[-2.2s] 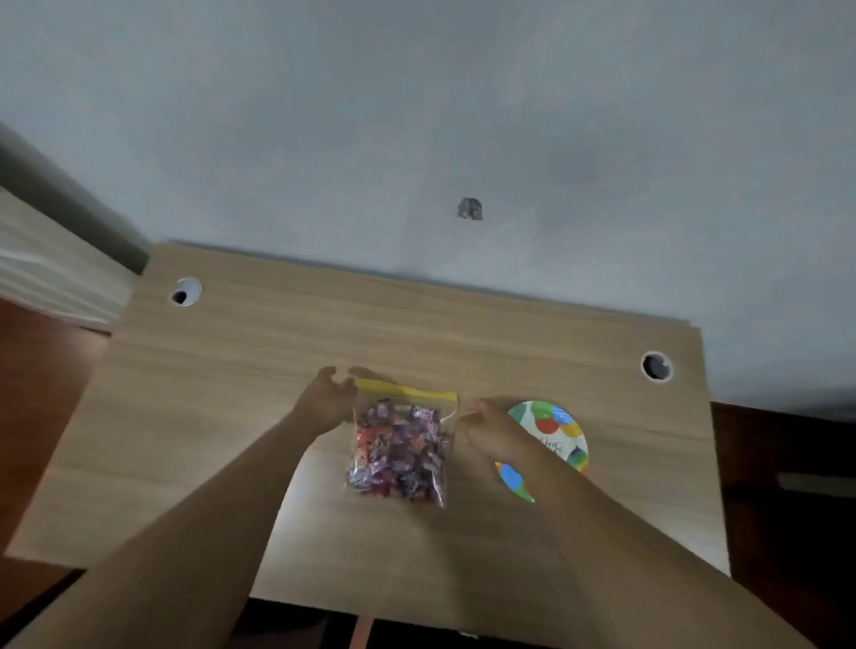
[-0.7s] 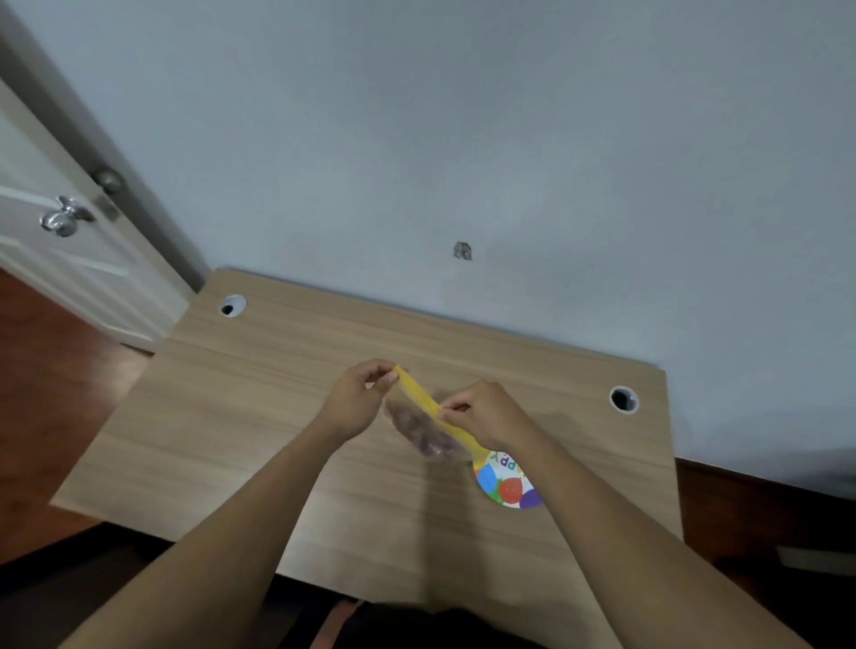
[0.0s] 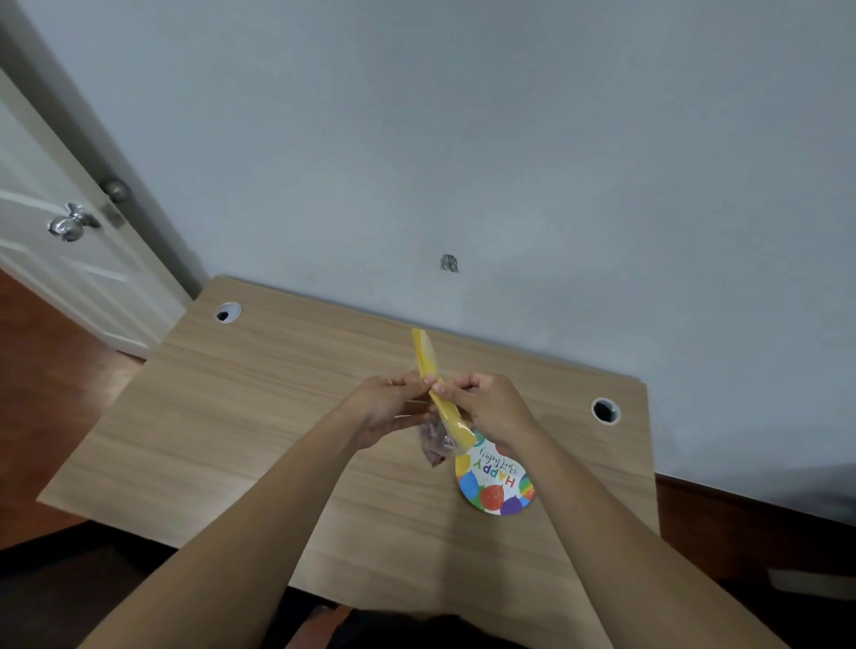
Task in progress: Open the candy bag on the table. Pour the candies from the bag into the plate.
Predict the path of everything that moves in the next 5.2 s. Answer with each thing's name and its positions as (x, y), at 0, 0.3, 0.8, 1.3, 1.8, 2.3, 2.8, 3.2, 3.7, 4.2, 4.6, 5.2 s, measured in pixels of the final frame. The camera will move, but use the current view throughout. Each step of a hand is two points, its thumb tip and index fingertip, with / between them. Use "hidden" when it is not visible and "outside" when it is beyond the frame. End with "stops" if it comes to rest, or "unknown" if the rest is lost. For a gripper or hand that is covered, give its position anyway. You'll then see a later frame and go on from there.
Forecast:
clear candy bag with yellow zip: (440, 401) (447, 391) (449, 378) (449, 388) (460, 399) (499, 411) (508, 446) (503, 496) (501, 520) (498, 526) (505, 526) (503, 534)
left hand: (435, 381)/(439, 391) (435, 381)/(444, 392) (426, 369)/(442, 382) (396, 373)/(386, 380) (385, 410)/(405, 367) (463, 402)/(468, 411) (493, 426)/(503, 419) (493, 481)/(489, 478) (494, 504)/(493, 504) (491, 511)/(485, 504) (484, 514)/(489, 516) (486, 517)/(485, 525)
right hand: (435, 390)/(443, 394) (448, 380)/(461, 389) (478, 366)/(479, 373) (499, 361)/(506, 370) (488, 366)/(498, 371) (553, 341)/(524, 362) (537, 424)/(515, 432) (510, 482)/(511, 488) (509, 516)/(518, 520) (515, 526)/(518, 517) (520, 522)/(521, 519) (520, 524)/(519, 524)

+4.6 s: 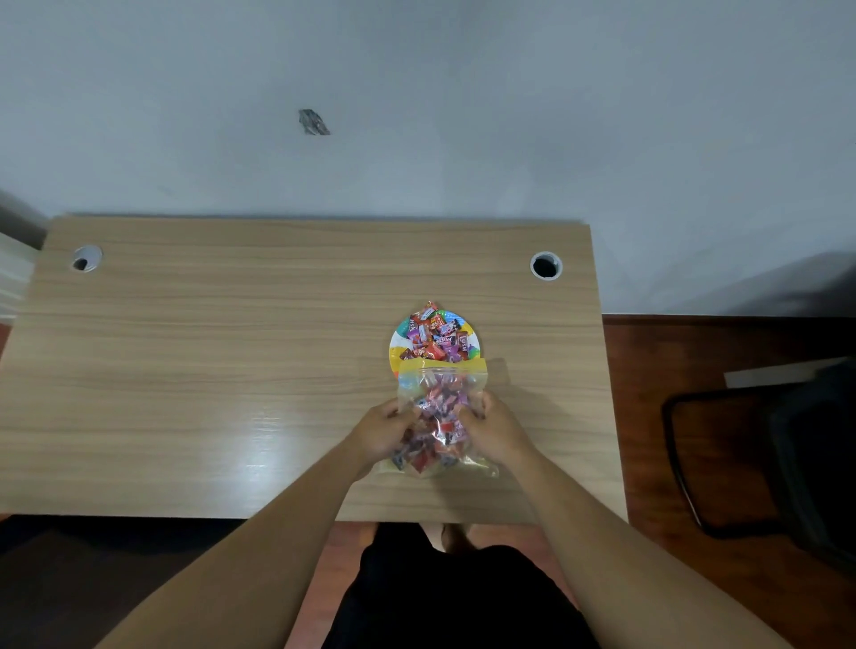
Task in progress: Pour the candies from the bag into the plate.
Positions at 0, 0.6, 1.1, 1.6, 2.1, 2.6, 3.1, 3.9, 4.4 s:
clear candy bag with yellow zip: (441, 413) (440, 421) (438, 426) (436, 424) (437, 414) (438, 418) (437, 422) (432, 408) (430, 361)
left hand: (417, 407)/(425, 407) (420, 409)/(421, 417) (420, 409)/(413, 411) (420, 415)/(420, 410) (416, 400)/(412, 398) (411, 396)/(414, 389) (417, 403)/(419, 411) (419, 394)/(417, 402) (393, 344)/(400, 349)
right hand: (457, 405)/(463, 400) (458, 407)/(461, 406) (455, 410)/(459, 412) (457, 408)/(459, 407) (462, 395)/(460, 393) (441, 428)/(448, 426) (444, 403)/(445, 412) (445, 396)/(444, 400) (461, 351)/(455, 354)

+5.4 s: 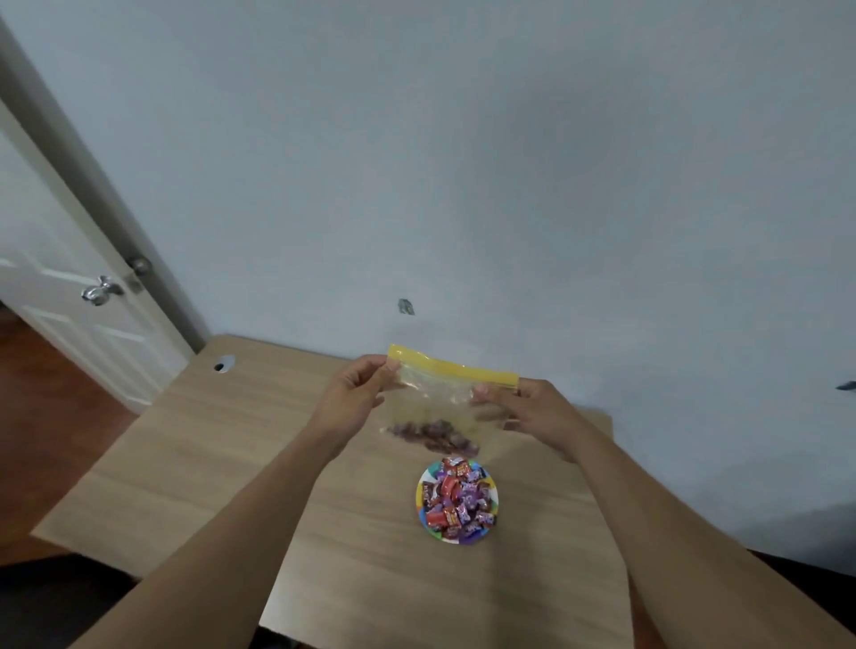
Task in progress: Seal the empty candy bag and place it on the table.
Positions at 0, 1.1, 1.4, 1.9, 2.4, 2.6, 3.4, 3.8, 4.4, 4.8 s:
clear candy bag with yellow zip: (444, 403) (365, 389) (366, 395) (349, 391) (328, 391) (322, 388) (317, 407) (317, 443) (326, 463) (330, 453)
left hand: (395, 363)/(402, 367) (313, 342)/(318, 347) (301, 345)/(304, 352) (283, 330)/(283, 338) (259, 330)/(264, 336) (250, 333)/(255, 338) (239, 359)/(243, 364) (237, 405)/(233, 404) (248, 405)/(254, 404) (328, 398)/(338, 396)
right hand: (480, 385)/(475, 392) (317, 344)/(326, 350) (300, 348)/(313, 355) (295, 350)/(309, 359) (292, 367)/(305, 375) (294, 375)/(309, 384) (302, 396)/(326, 406) (311, 429)/(329, 427) (341, 446)/(349, 446) (459, 466)/(463, 473)

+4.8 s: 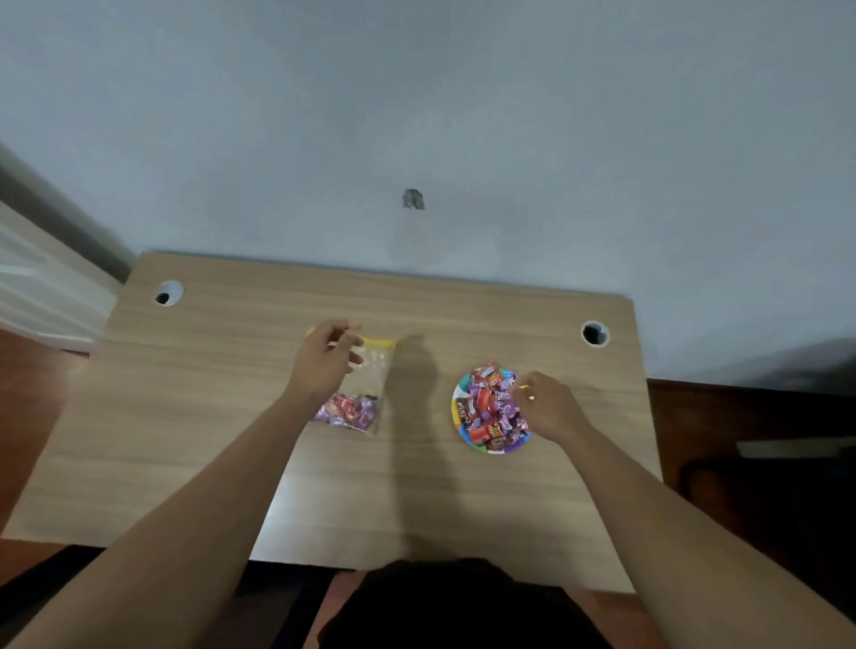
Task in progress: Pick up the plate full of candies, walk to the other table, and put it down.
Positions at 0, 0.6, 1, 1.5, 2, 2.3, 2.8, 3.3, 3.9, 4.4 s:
colorful birthday paper plate: (491, 411) (491, 411) (493, 406) (485, 410) (488, 406) (494, 417) (551, 453) (673, 563) outside outside
left hand: (346, 337)/(355, 332) (454, 362)/(455, 362) (475, 367)/(472, 358) (460, 373)/(461, 380) (455, 373)/(455, 382) (463, 385)/(460, 392) (530, 414)/(528, 415) (658, 522)/(644, 523) outside outside
right hand: (513, 390)/(514, 394) (532, 442)/(528, 462) (525, 439)/(521, 442) (523, 418)/(525, 427) (535, 402)/(533, 408) (544, 416)/(544, 421) (606, 474)/(605, 476) (756, 615)/(748, 613) outside outside

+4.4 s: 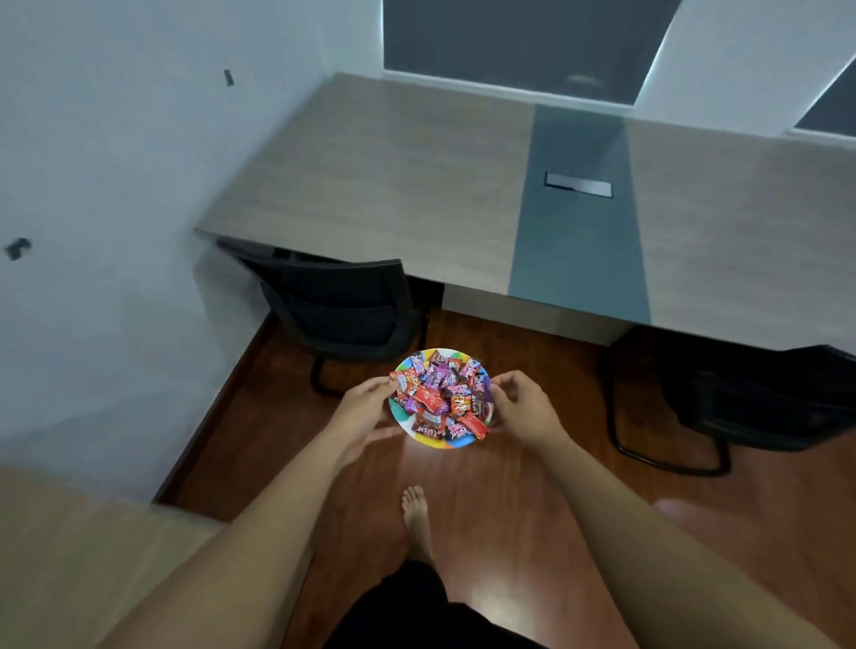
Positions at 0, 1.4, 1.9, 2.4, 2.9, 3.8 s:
colorful birthday paper plate: (441, 397) (608, 227) (617, 200) (605, 164) (599, 166) (580, 186)
left hand: (396, 384)/(401, 384) (575, 212)/(572, 220) (588, 183)/(586, 192) (579, 149)/(577, 157) (574, 156)/(572, 163) (558, 177)/(557, 182)
right hand: (491, 384)/(490, 389) (645, 222)/(644, 232) (650, 197)/(650, 205) (635, 163)/(635, 171) (625, 165)/(626, 167) (605, 186)/(602, 190)

